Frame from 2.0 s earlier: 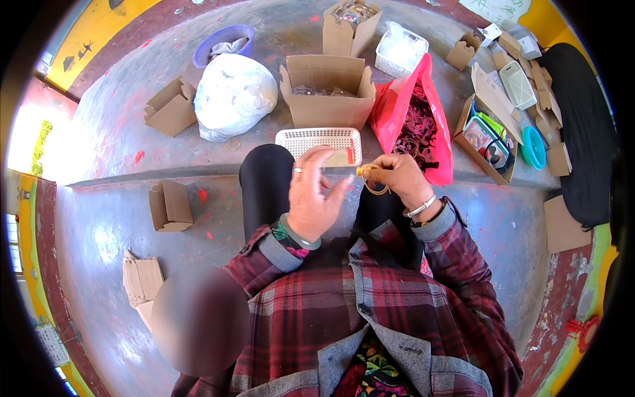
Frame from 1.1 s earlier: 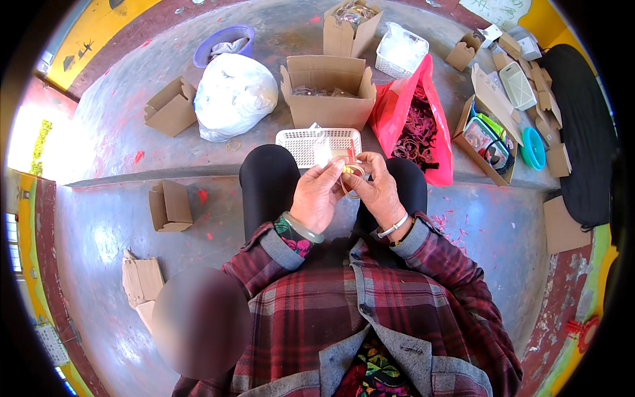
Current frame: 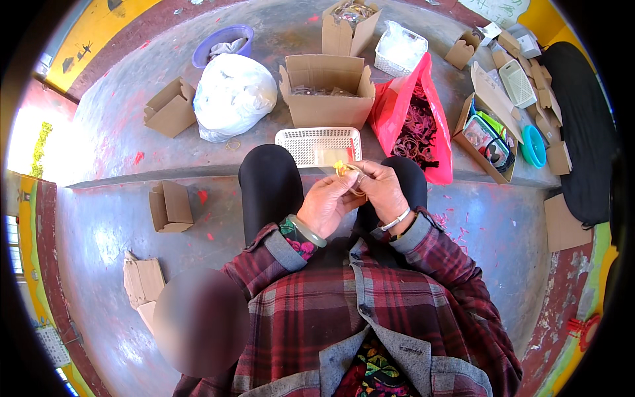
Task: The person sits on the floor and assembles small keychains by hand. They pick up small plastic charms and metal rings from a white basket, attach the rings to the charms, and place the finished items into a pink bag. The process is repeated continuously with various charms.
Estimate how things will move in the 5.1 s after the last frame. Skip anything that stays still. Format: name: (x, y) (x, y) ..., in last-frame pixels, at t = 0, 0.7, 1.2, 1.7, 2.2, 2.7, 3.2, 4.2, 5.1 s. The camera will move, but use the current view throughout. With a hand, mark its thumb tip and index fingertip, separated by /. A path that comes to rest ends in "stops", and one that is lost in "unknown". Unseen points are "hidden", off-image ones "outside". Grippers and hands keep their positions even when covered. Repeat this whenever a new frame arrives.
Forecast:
yellow cord loop with charm: (349, 177) (372, 191) (375, 202) (353, 160) (359, 160) (359, 161) (364, 168) (365, 179) (360, 171)
left hand: (348, 172)/(362, 178) (363, 201)/(360, 197) (370, 216)/(373, 212) (347, 172)/(353, 168) (343, 169)/(349, 163) (352, 172)/(359, 169) (361, 179)/(367, 168) (367, 191)/(371, 174) (356, 175)/(362, 165)
right hand: (351, 172)/(346, 167) (372, 191)/(371, 188) (375, 202)/(370, 192) (375, 171)/(372, 166) (372, 166)/(368, 167) (375, 169)/(373, 158) (385, 174)/(375, 153) (382, 186)/(370, 174) (381, 170)/(365, 157)

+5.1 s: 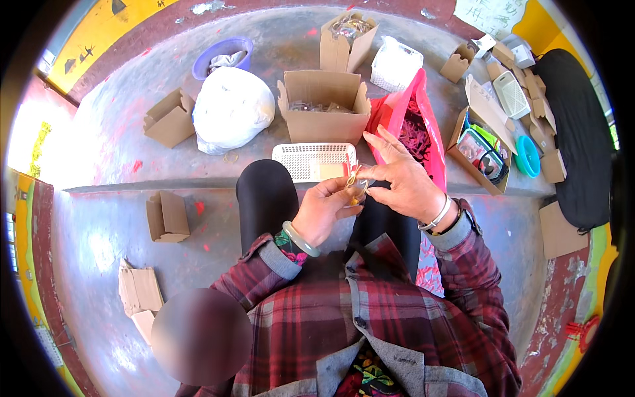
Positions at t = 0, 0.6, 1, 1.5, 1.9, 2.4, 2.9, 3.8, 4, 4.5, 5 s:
yellow cord loop with charm: (355, 187) (355, 184) (356, 189) (355, 187) (355, 188) (354, 191) (357, 178) (355, 157) (349, 157) (364, 185) (363, 185)
left hand: (351, 190)/(357, 181) (345, 184)/(357, 179) (346, 186)/(357, 178) (345, 184)/(356, 179) (345, 183)/(356, 179) (347, 185)/(357, 178) (353, 177)/(358, 168) (348, 166)/(353, 163) (351, 167)/(356, 166) (362, 193)/(360, 192) (355, 185)/(354, 180)
right hand: (375, 185)/(360, 173) (373, 178)/(364, 167) (372, 186)/(365, 179) (368, 191)/(360, 184) (368, 178)/(357, 169) (367, 192)/(360, 184) (366, 169)/(361, 159) (365, 168)/(361, 165) (371, 168)/(369, 151) (377, 187)/(375, 176) (371, 192)/(368, 187)

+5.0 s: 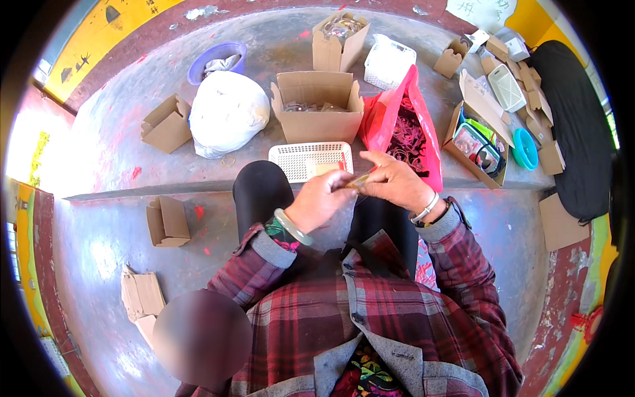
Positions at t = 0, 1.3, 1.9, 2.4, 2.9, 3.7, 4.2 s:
yellow cord loop with charm: (357, 182) (328, 176) (326, 179) (323, 177) (326, 176) (318, 167) (345, 163)
small clear plastic bag: hidden (329, 180) (328, 180) (327, 180) (327, 180) (320, 169) (345, 166)
left hand: (349, 182)/(348, 177) (308, 154)/(336, 156) (321, 161)/(335, 157) (329, 168)/(327, 155) (319, 162)/(331, 157) (298, 153)/(311, 148) (332, 167)/(345, 162)
right hand: (365, 188)/(362, 184) (353, 203)/(337, 185) (347, 204)/(330, 178) (346, 202)/(329, 180) (349, 197)/(332, 176) (349, 182)/(346, 164) (356, 168)/(355, 162)

